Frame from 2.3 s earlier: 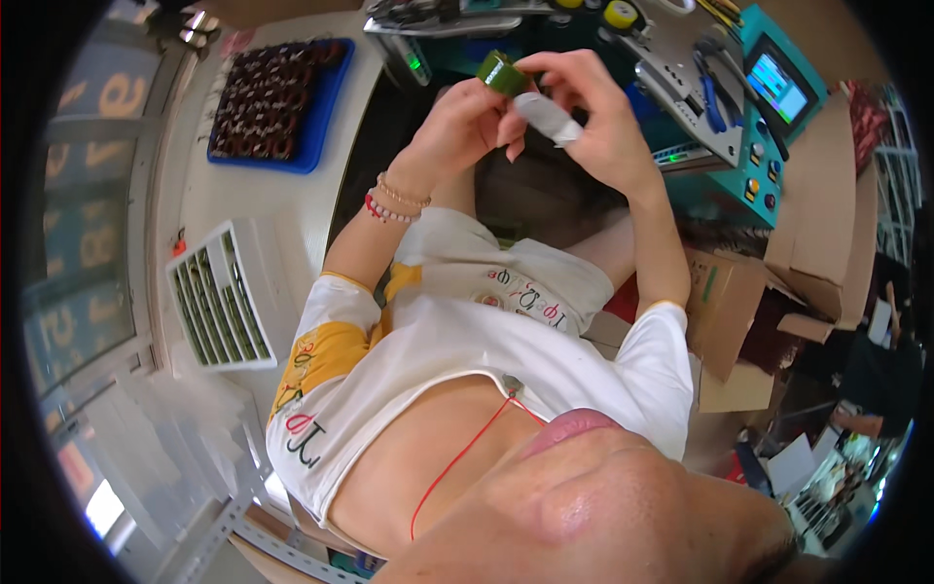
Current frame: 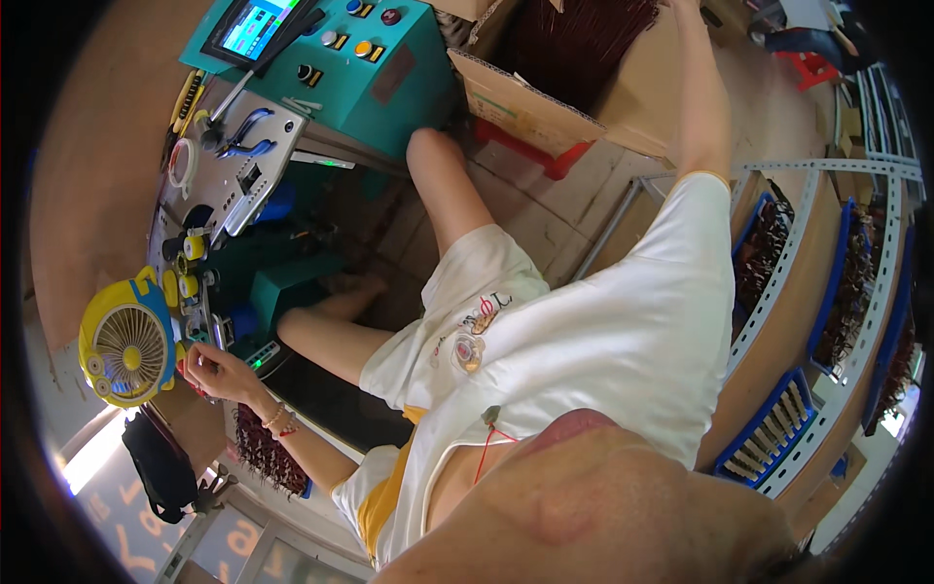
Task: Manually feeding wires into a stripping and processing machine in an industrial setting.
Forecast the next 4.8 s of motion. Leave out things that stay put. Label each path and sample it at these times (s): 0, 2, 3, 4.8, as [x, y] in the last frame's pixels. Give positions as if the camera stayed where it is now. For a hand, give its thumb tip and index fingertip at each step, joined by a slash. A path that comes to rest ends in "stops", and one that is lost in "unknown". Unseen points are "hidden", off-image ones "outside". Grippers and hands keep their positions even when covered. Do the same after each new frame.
dark red copper wire strands: hidden hidden [237, 318] [164, 277]
left hand: [199, 343]/[196, 344] [219, 337]/[195, 330] [261, 328]/[262, 318] [204, 277]/[188, 278]

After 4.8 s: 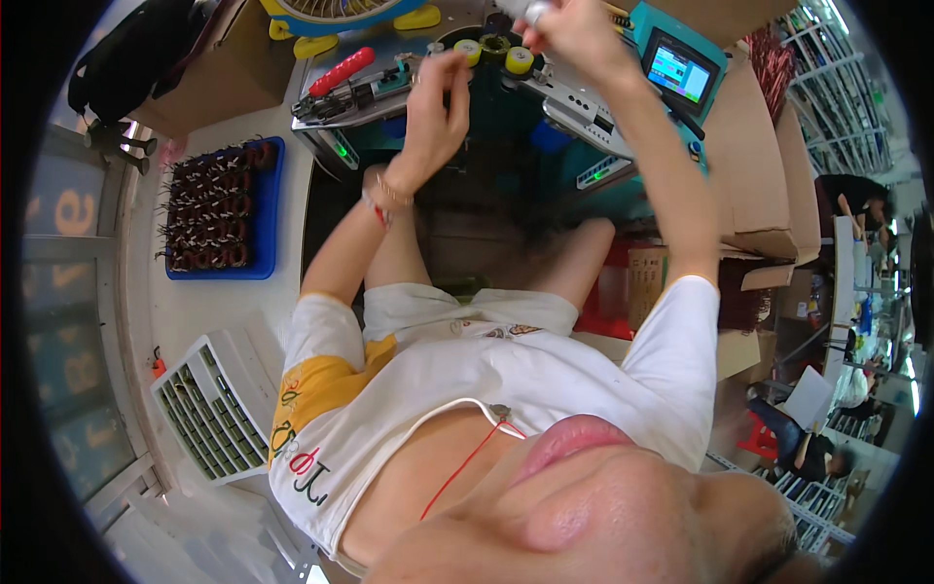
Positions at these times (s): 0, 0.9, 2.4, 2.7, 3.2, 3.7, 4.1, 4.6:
dark red copper wire strands: [489, 26] [508, 69] [486, 84] [461, 231] [511, 10] [498, 21] [496, 14] [514, 18]
left hand: [475, 73]/[476, 54] [489, 104]/[476, 89] [485, 101]/[498, 113] [475, 116]/[488, 128] [492, 66]/[468, 29] [489, 64]/[471, 42] [487, 65]/[469, 42] [492, 69]/[480, 46]
right hand: outside/[516, 2] [543, 55]/[513, 37] [500, 53]/[496, 47] [495, 92]/[461, 73] [496, 24]/[491, 23] [499, 19]/[497, 5] outside outside

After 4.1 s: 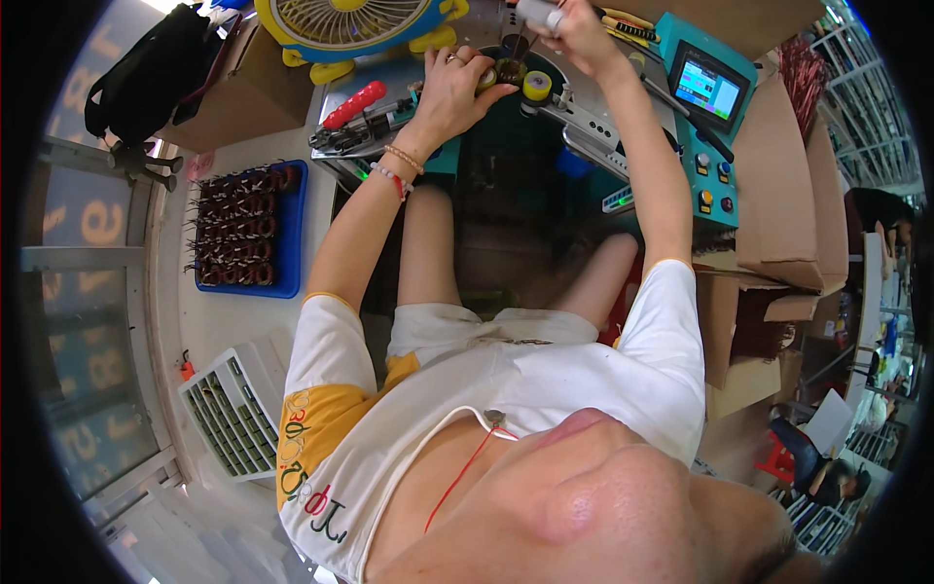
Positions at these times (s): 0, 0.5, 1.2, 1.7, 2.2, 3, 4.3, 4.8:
dark red copper wire strands: [517, 36] [541, 38] [507, 127] [485, 177] [498, 180] [476, 169] [511, 127] [508, 58]
left hand: [510, 89]/[491, 64] [515, 93]/[503, 68] [512, 85]/[498, 63] [508, 84]/[495, 63] [520, 90]/[506, 71] [463, 101]/[473, 88] [524, 162]/[515, 144] [511, 155]/[520, 149]
right hand: [532, 4]/outside outside [468, 181]/[475, 173] [511, 131]/[498, 133] [520, 13]/[512, 12] [509, 154]/[504, 139] [525, 76]/[522, 58] [518, 54]/[500, 42]

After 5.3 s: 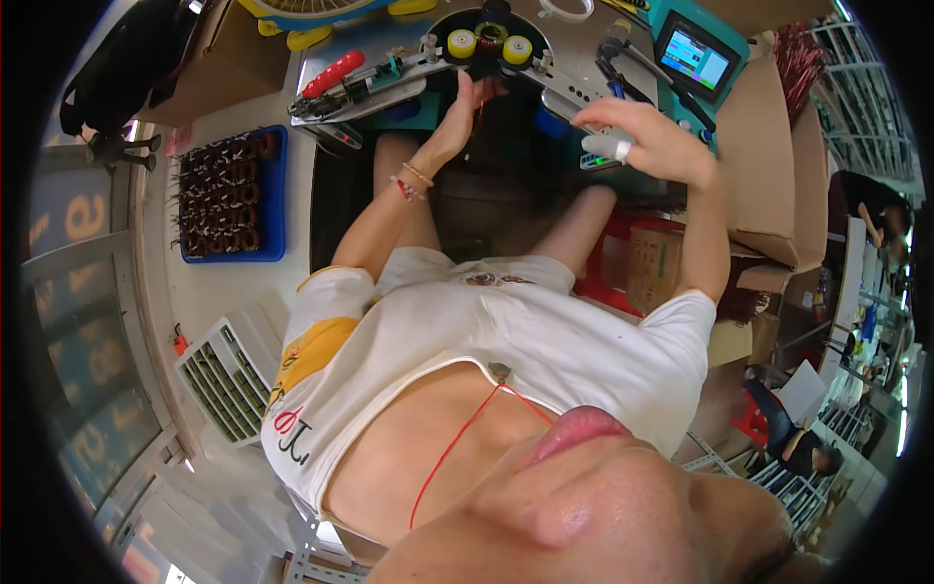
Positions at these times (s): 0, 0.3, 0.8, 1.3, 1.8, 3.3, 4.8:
dark red copper wire strands: [483, 91] [515, 94] [507, 110] [507, 110] [507, 110] [493, 79] [495, 49]
red toggle clamp handle: [331, 74] [331, 74] [289, 82] [249, 93] [336, 71] stops
left hand: [463, 71]/[500, 81] [510, 55]/[536, 61] [351, 19]/[347, 57] [222, 61]/[254, 87] [346, 122]/[369, 127] [485, 114]/[495, 97] [486, 126]/[486, 96]
right hand: [594, 140]/[578, 117] [581, 95]/[554, 65] [514, 47]/[501, 28] [532, 51]/[510, 33] [494, 75]/[474, 60] outside [489, 21]/[475, 5]

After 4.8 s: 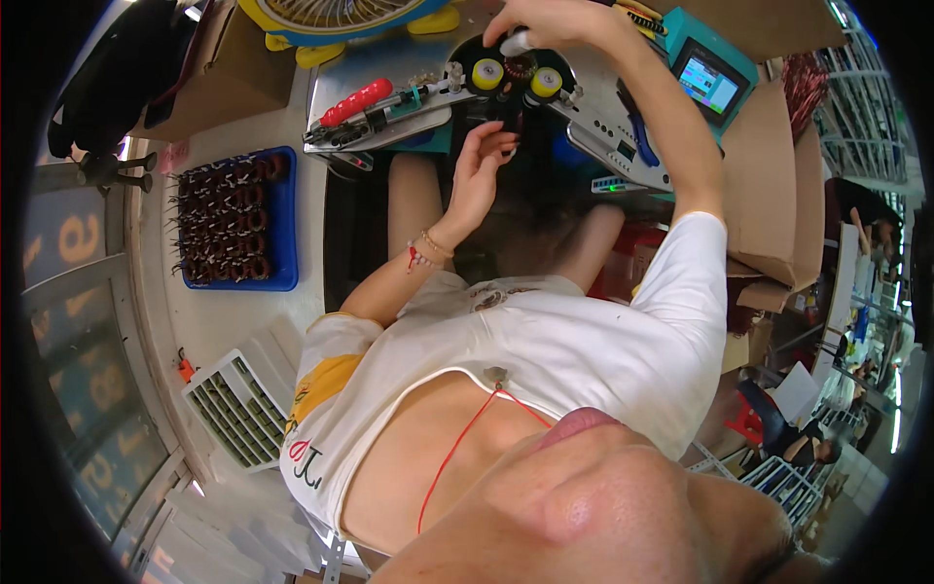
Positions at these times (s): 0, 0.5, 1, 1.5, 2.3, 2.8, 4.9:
dark red copper wire strands: [518, 80] [506, 100] [514, 88] [513, 59] [480, 76] [471, 71] hidden
left hand: [500, 154]/[499, 123] [509, 113]/[509, 83] [462, 227]/[469, 206] [455, 235]/[462, 223] [437, 250]/[443, 240] [440, 270]/[446, 261] [487, 191]/[501, 192]
right hand: [514, 51]/[496, 31] [598, 155]/[580, 137] [526, 85]/[508, 75] [523, 25]/outside [501, 80]/[473, 68] [507, 73]/[490, 76] unknown

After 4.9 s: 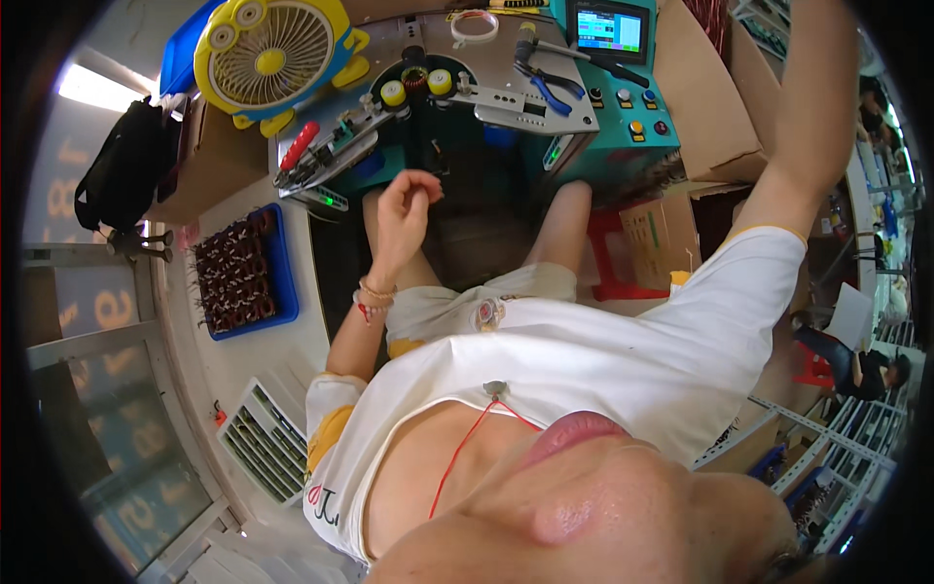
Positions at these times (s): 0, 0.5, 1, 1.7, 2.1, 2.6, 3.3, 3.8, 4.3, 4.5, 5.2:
dark red copper wire strands: hidden hidden [412, 44] [431, 96] [448, 101] [433, 129] [401, 183] [450, 64] [442, 113] [426, 157] [431, 74]
left hand: [423, 187]/[434, 182] [423, 22]/[426, 8] [393, 70]/[389, 57] [435, 137]/[428, 122] [447, 118]/[447, 107] [431, 153]/[441, 158] [384, 194]/[407, 199] [405, 243]/[419, 245] [440, 138]/[435, 133] [441, 175]/[424, 159] [413, 224]/[417, 215]

